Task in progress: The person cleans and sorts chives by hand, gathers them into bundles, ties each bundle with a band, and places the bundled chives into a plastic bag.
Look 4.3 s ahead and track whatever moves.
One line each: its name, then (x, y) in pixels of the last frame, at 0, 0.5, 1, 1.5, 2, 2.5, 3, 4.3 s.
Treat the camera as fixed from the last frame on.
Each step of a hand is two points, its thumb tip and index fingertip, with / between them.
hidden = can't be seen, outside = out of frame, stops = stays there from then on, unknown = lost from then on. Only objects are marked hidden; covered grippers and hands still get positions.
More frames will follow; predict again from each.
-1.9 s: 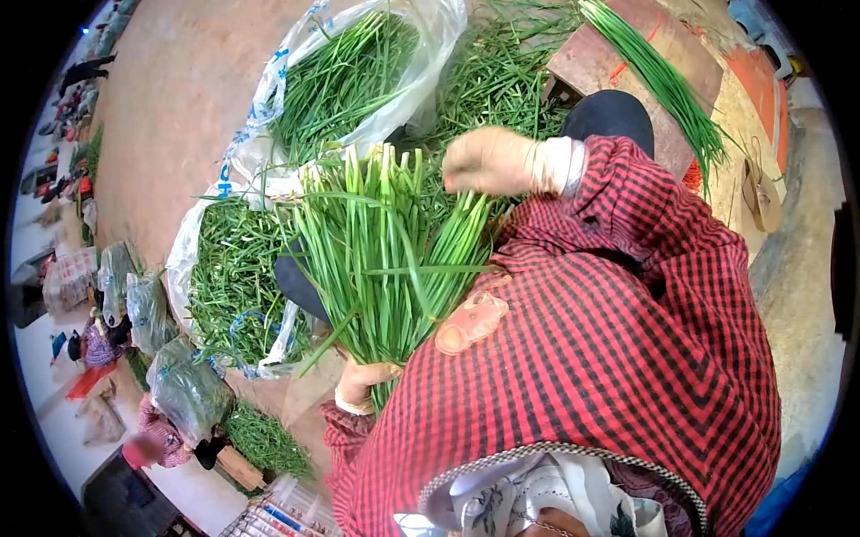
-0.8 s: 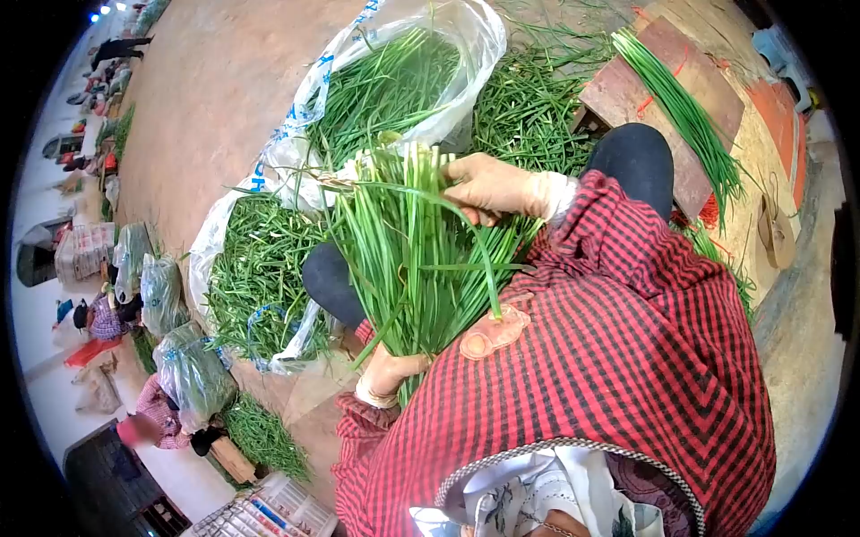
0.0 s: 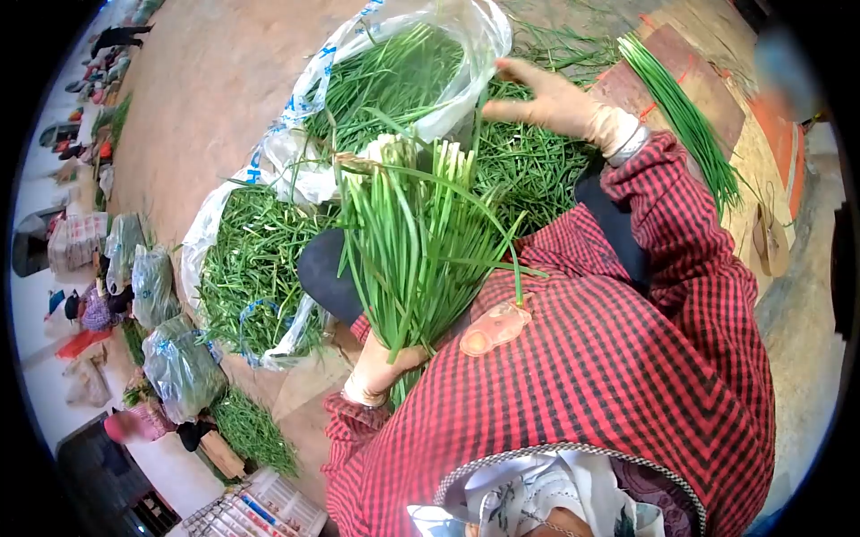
large bunch of green chives: (413, 255) (428, 253) (434, 254) (445, 242) (446, 251) (444, 251) (422, 247) (395, 253)
left hand: (428, 353)/(428, 323) (442, 340)/(440, 309) (433, 352)/(434, 299) (434, 349)/(440, 300) (435, 350)/(443, 304) (432, 355)/(438, 302) (423, 341)/(425, 316) (347, 325)/(344, 264)
right hand: (489, 110)/(500, 65) (448, 183)/(454, 184) (502, 138)/(502, 87) (477, 143)/(476, 138) (502, 209)/(500, 190) (497, 121)/(508, 103) (464, 135)/(466, 83) (516, 206)/(505, 202)

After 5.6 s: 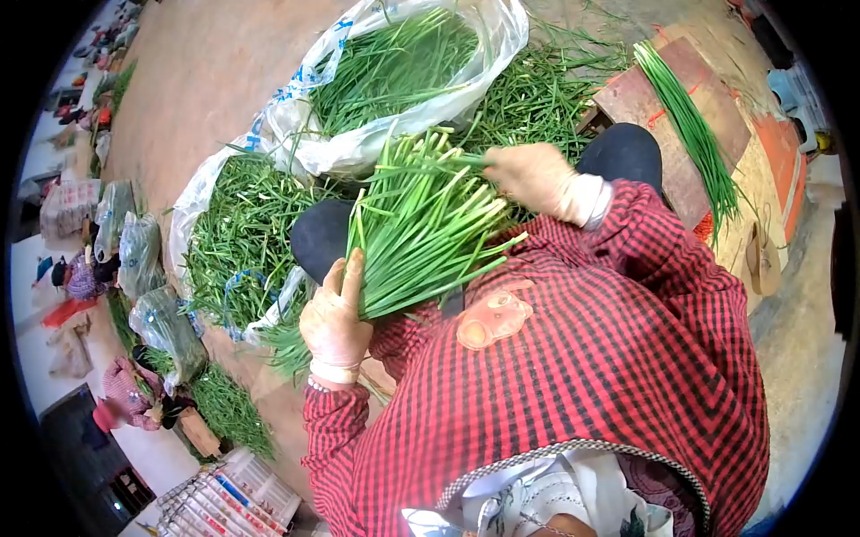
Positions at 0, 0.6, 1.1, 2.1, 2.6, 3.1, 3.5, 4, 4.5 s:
large bunch of green chives: (414, 242) (418, 258) (434, 268) (452, 268) (446, 264) (442, 265) (451, 265) (448, 264) (444, 278)
left hand: (349, 311)/(357, 250) (355, 321)/(360, 270) (366, 332)/(378, 283) (374, 324)/(398, 283) (369, 329)/(391, 285) (364, 329)/(386, 285) (378, 330)/(394, 283) (381, 327)/(391, 281) (379, 329)/(403, 270)
right hand: (489, 177)/(496, 173) (488, 176)/(484, 168) (467, 179)/(472, 172) (529, 126)/(535, 129) (496, 169)/(494, 155) (540, 115)/(536, 84) (507, 176)/(501, 164) (568, 87)/(567, 79) (420, 238)/(420, 225)

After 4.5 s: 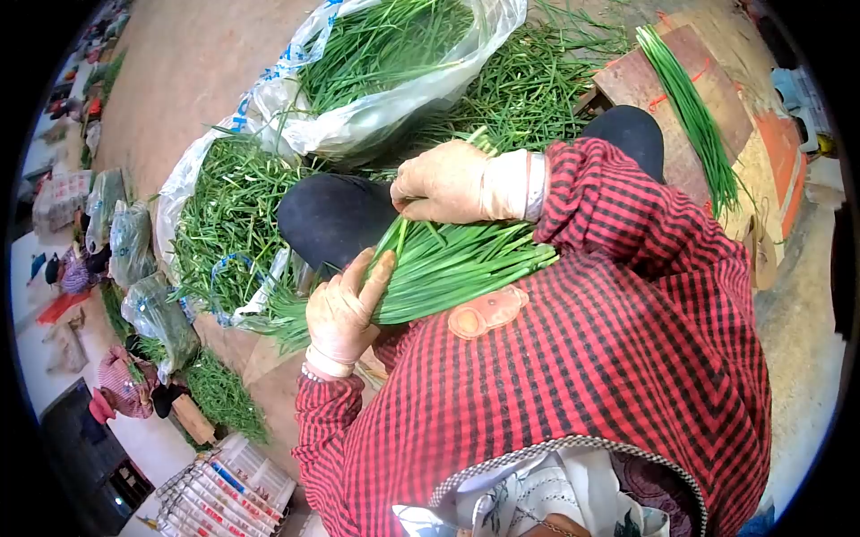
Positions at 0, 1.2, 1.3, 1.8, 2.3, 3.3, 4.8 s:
large bunch of green chives: (433, 260) (386, 202) (398, 203) (416, 209) (423, 211) (410, 204) (426, 198)
left hand: (366, 313)/(389, 252) (380, 296)/(368, 262) (391, 293)/(380, 255) (403, 302)/(394, 265) (417, 293)/(404, 255) (400, 306)/(401, 268) (410, 297)/(417, 262)
right hand: (408, 218)/(408, 205) (526, 85)/(522, 66) (486, 83)/(491, 67) (568, 10)/(560, 15) (490, 135)/(493, 131) (533, 33)/(530, 22) (519, 69)/(510, 83)

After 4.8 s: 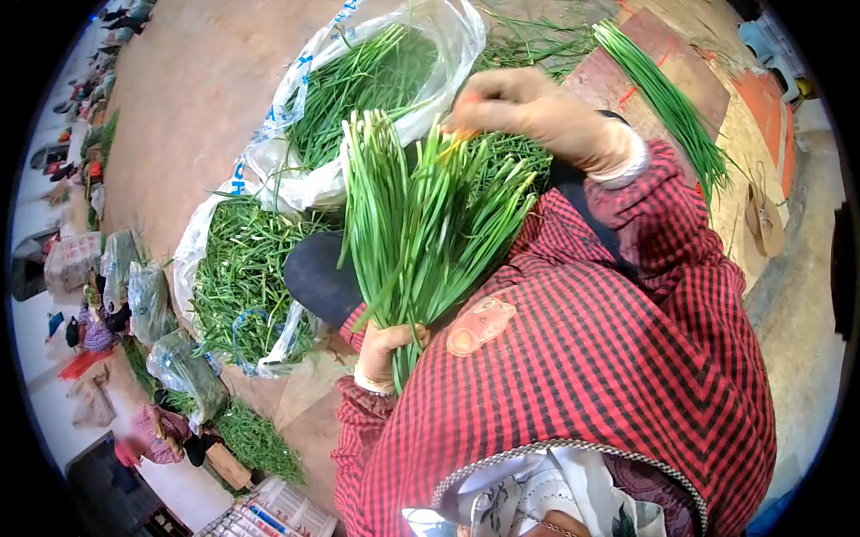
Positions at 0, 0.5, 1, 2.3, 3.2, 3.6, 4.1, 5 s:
large bunch of green chives: (414, 242) (401, 236) (375, 256) (385, 235) (392, 237) (406, 233) (425, 239) (343, 195)
left hand: (412, 334)/(415, 301) (405, 327)/(407, 307) (375, 353)/(383, 349) (402, 341)/(398, 307) (403, 346)/(403, 308) (418, 341)/(416, 304) (430, 339)/(431, 301) (376, 294)/(369, 270)
right hand: (461, 117)/(459, 128) (530, 126)/(529, 73) (535, 95)/(539, 94) (426, 123)/(441, 118) (488, 47)/(482, 52) (408, 105)/(398, 83) (430, 153)/(437, 147) (455, 203)/(440, 210)

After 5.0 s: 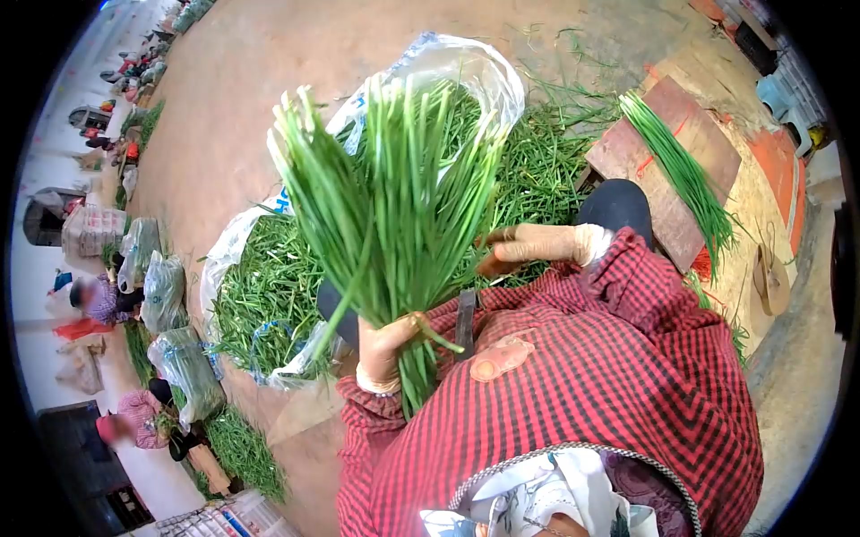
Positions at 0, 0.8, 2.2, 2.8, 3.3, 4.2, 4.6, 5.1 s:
large bunch of green chives: (396, 228) (560, 151) (483, 257) (487, 259) (492, 258) (451, 252) (385, 235) (395, 249)
left hand: (413, 317)/(408, 297) (465, 199)/(454, 160) (399, 226)/(421, 169) (393, 231)/(426, 170) (399, 225)/(427, 177) (321, 207)/(317, 184) (245, 239)/(238, 223) (254, 267)/(244, 251)
right hand: (490, 249)/(473, 255) (546, 144)/(521, 121) (437, 159)/(439, 156) (441, 176)/(440, 168) (393, 201)/(367, 147) (496, 252)/(478, 224) (505, 161)/(503, 166) (489, 225)/(475, 217)

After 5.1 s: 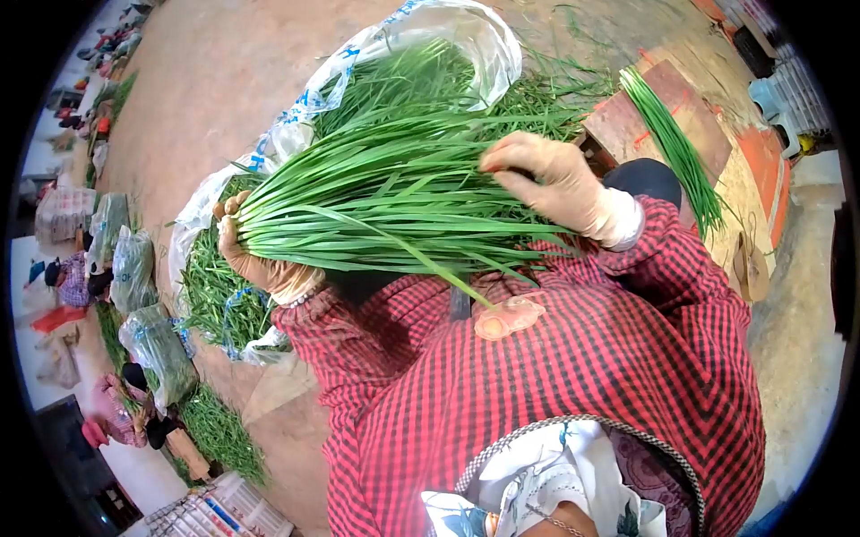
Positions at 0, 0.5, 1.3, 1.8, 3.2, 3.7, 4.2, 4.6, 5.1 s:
large bunch of green chives: (390, 201) (376, 206) (365, 208) (491, 122) (760, 166) (654, 118) (669, 120) stops
left hand: (227, 223)/(217, 204) (236, 221)/(225, 204) (300, 168)/(279, 152) (377, 29)/outside (588, 118)/(584, 120) (520, 83)/(518, 79) (431, 135)/(437, 112) (431, 80)/(404, 46) (418, 60)/(402, 56)
right hand: (501, 177)/(488, 166) (544, 122)/(547, 117) (494, 206)/(496, 193) (444, 127)/(451, 34) (759, 114)/(754, 105) (646, 96)/(657, 78) (457, 76)/(454, 73) (445, 42)/(462, 46) (441, 47)/(425, 36)

